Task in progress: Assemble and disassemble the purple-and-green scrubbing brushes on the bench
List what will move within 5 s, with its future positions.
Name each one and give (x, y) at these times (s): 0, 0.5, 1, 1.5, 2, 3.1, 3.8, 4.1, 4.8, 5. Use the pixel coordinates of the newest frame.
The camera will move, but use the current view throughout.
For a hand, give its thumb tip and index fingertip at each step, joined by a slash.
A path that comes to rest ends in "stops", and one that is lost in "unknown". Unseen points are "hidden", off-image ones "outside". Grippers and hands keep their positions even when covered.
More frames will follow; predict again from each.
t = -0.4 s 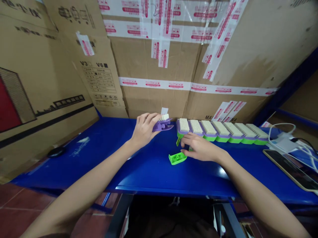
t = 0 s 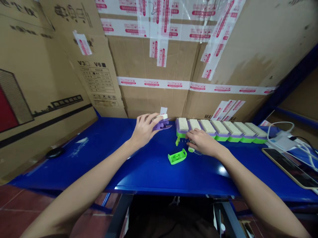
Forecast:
purple brush body with white bristles: (161, 123) (162, 123) (166, 124) (162, 124) (162, 125) (161, 128) (165, 133) (170, 129) (172, 132) (173, 132)
clear plastic insert with green ends: (184, 145) (182, 144) (177, 146) (181, 145) (186, 146) hidden hidden hidden hidden hidden
left hand: (161, 129)/(163, 117) (160, 128)/(165, 119) (164, 131)/(166, 116) (162, 129)/(161, 114) (160, 129)/(161, 118) (161, 121)/(161, 123) (167, 128)/(164, 123) (171, 139)/(165, 121) (171, 142)/(171, 125) (170, 141)/(171, 124)
right hand: (188, 143)/(188, 140) (184, 140)/(182, 139) (178, 144)/(174, 143) (186, 142)/(181, 141) (190, 139)/(188, 140) (178, 141)/(173, 135) (178, 141)/(175, 121) (174, 143)/(176, 122) (176, 140)/(177, 125) (175, 140)/(178, 126)

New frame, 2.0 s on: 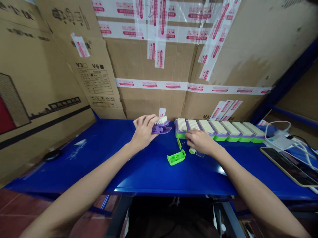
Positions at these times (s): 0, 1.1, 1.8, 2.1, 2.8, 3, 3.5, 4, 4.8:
purple brush body with white bristles: (161, 126) (160, 129) (165, 134) (170, 130) (171, 133) (172, 133) (171, 135) stops
left hand: (160, 130)/(160, 119) (160, 122)/(160, 124) (166, 129)/(163, 124) (170, 140)/(164, 122) (170, 143)/(170, 126) (170, 142)/(170, 125) (165, 137)/(171, 128) (161, 135)/(170, 135) (164, 138)/(170, 136)
right hand: (189, 140)/(188, 141) (177, 141)/(173, 136) (177, 142)/(174, 122) (174, 144)/(175, 123) (175, 141)/(176, 126) (174, 141)/(176, 127) (174, 142)/(174, 126) (179, 135)/(179, 133) (176, 139)/(178, 141)

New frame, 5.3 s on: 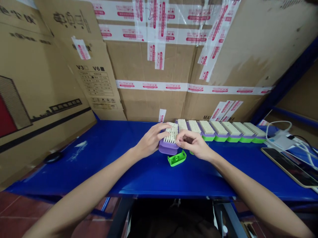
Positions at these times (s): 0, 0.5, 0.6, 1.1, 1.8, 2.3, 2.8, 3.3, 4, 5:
purple brush body with white bristles: (169, 139) (169, 137) (169, 136) (170, 137) (170, 134) (171, 136) (171, 137) (170, 136) (161, 129) (162, 135)
left hand: (166, 140)/(171, 136) (163, 137)/(171, 135) (162, 136)/(170, 134) (163, 137)/(170, 131) (160, 135)/(170, 131) (161, 136)/(171, 133) (164, 137)/(169, 129) (163, 136)/(168, 128) (158, 132)/(159, 122) (164, 144)/(167, 131)
right hand: (176, 144)/(178, 144) (176, 142)/(178, 144) (176, 141)/(178, 142) (179, 138)/(177, 140) (178, 135)/(182, 138) (182, 137)/(183, 141) (181, 134)/(183, 140) (181, 135)/(181, 140) (182, 134)/(183, 139) (178, 139)/(179, 142)

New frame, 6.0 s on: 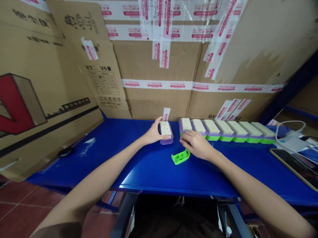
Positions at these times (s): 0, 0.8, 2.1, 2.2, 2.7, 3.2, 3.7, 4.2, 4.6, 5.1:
purple brush body with white bristles: (166, 132) (159, 128) (156, 131) (156, 131) (155, 132) (155, 132) (154, 131) (150, 129) stops
left hand: (170, 139)/(163, 116) (163, 130)/(156, 114) (159, 132)/(155, 123) (159, 132)/(155, 123) (158, 132)/(155, 125) (157, 129)/(155, 126) (155, 127)/(153, 125) (150, 124)/(149, 124) (154, 124)/(153, 122) (156, 128)/(155, 119)
right hand: (180, 140)/(181, 143) (179, 141)/(180, 143) (181, 139)/(182, 142) (181, 139)/(182, 141) (181, 140)/(182, 142) (180, 139)/(181, 142) (180, 139)/(182, 142) (182, 138)/(182, 140) (182, 137)/(183, 140) (186, 132)/(187, 135)

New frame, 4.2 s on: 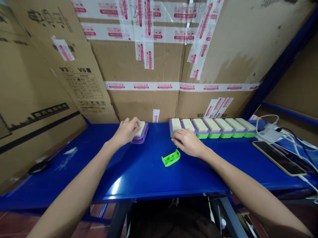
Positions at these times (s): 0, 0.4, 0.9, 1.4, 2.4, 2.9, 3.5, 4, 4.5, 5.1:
purple brush body with white bristles: (140, 132) (139, 134) (140, 133) (141, 133) (141, 132) (136, 132) (128, 129) (117, 128) (114, 129) (104, 126)
left hand: (139, 127)/(138, 127) (143, 126)/(143, 124) (146, 131)/(145, 121) (146, 133)/(145, 122) (144, 135)/(147, 124) (141, 132)/(138, 122) (128, 127)/(128, 122) (121, 127)/(117, 124) (118, 129)/(112, 123) (110, 126)/(102, 124)
right hand: (172, 139)/(173, 141) (173, 138)/(174, 140) (176, 133)/(177, 135) (180, 130)/(181, 133) (179, 132)/(181, 136) (167, 153)/(172, 151) (168, 150)/(171, 151) (169, 148)/(170, 151) (170, 146)/(170, 148) (171, 145)/(170, 146)

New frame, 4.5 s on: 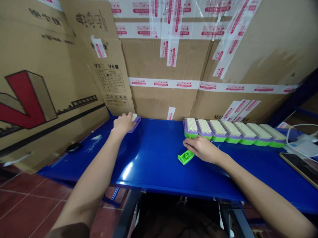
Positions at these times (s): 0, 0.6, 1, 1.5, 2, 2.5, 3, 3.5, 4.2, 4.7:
purple brush body with white bristles: (133, 122) (125, 119) (118, 121) (108, 120) stops
green plastic end cap: (186, 157) (184, 153) (183, 153) (183, 154) (183, 154) (183, 153) (183, 152) (174, 140) (148, 123) (139, 121)
left hand: (136, 122)/(131, 117) (129, 119)/(122, 116) (136, 123)/(132, 119) (126, 122)/(122, 118) (125, 120)/(120, 117) (151, 121)/(148, 122) (188, 164)/(195, 142) (177, 143)/(182, 136) (147, 126)/(148, 122) (139, 124)/(139, 121)
right hand: (185, 145)/(185, 147) (186, 144)/(184, 145) (186, 144)/(185, 146) (185, 145)/(184, 147) (185, 145)/(184, 147) (196, 130)/(194, 132) (196, 130)/(194, 132) (194, 132)/(194, 136) (193, 133)/(194, 137) (192, 133)/(194, 138)

